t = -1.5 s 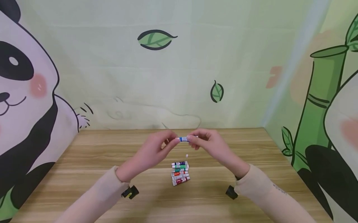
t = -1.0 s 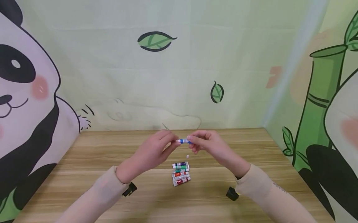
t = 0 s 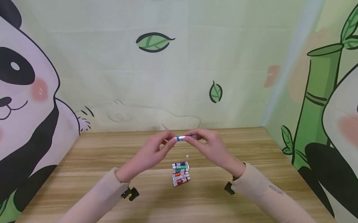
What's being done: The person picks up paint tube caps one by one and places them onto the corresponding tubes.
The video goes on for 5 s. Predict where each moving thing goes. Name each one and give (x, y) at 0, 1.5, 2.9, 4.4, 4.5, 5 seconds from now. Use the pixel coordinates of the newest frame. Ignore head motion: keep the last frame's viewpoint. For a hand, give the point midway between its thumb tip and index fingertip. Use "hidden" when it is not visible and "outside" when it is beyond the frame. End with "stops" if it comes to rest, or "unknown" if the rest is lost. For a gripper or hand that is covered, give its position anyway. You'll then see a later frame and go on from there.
light blue paint tube: (184, 138) (178, 130) (179, 154) (180, 160) stops
left hand: (176, 139) (170, 129) (171, 152) (173, 156) stops
right hand: (182, 137) (183, 130) (182, 149) (182, 153) stops

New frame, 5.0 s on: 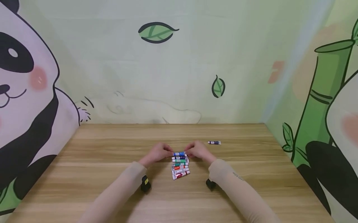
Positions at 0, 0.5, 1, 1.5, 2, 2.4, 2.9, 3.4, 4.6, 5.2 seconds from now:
small white cap: (188, 149) (188, 149) (188, 149) (188, 149) (188, 149) (189, 149) (190, 150) (189, 149) (190, 124) (173, 114)
left hand: (172, 150) (172, 149) (177, 144) (186, 146) (188, 148) (188, 148) (189, 148) (188, 148) (188, 123) (172, 115)
right hand: (182, 149) (189, 149) (206, 147) (215, 140) (213, 138) (210, 140) stops

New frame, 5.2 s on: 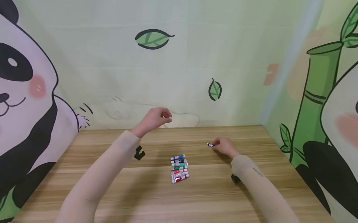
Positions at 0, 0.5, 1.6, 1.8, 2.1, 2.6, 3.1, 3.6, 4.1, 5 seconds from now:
dark navy paint tube: (212, 145) (212, 145) (213, 143) (214, 137) (219, 122) (218, 115) (210, 116) (200, 120) (191, 127) (187, 131)
small white cap: (171, 118) (153, 107) (147, 111) (147, 111) (146, 111) (145, 112) (147, 114) (156, 120) (168, 126) (175, 131)
left hand: (170, 118) (155, 108) (149, 112) (149, 112) (148, 112) (147, 113) (149, 115) (158, 121) (168, 126) (174, 130)
right hand: (208, 144) (208, 144) (208, 141) (209, 135) (213, 123) (212, 117) (205, 118) (196, 122) (188, 128) (183, 132)

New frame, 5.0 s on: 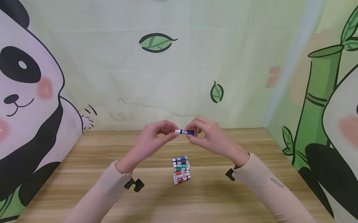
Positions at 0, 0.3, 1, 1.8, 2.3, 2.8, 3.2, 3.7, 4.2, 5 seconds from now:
dark navy paint tube: (189, 132) (189, 133) (189, 135) (188, 134) (182, 132) stops
small white cap: (177, 131) (178, 132) (178, 133) (177, 133) (173, 130) (172, 130) (171, 130) (170, 132) (168, 129) (171, 130)

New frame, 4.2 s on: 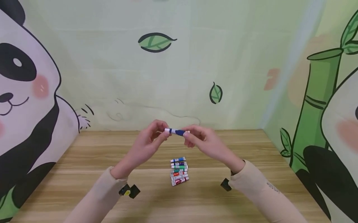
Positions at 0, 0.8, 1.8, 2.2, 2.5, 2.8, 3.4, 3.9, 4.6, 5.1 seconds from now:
dark navy paint tube: (178, 132) (181, 132) (181, 131) (183, 132) (182, 134) (183, 138) (180, 142) (181, 143) (186, 137) (186, 138)
small white cap: (167, 130) (170, 131) (169, 129) (171, 130) (171, 132) (171, 137) (170, 141) (171, 142) (177, 136) (176, 135)
left hand: (169, 130) (171, 130) (170, 129) (172, 130) (172, 132) (172, 137) (171, 140) (172, 141) (175, 134) (173, 135)
right hand: (180, 133) (185, 134) (185, 134) (186, 135) (185, 136) (186, 138) (185, 145) (186, 146) (190, 140) (191, 142)

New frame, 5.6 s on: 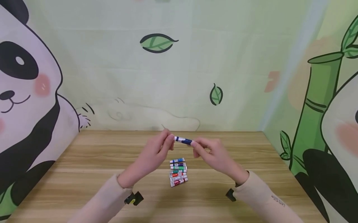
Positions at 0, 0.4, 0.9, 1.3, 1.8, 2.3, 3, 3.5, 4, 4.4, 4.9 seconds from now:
small white cap: (175, 138) (175, 140) (173, 146) (173, 145) (173, 144) (174, 144) hidden hidden hidden hidden (172, 146)

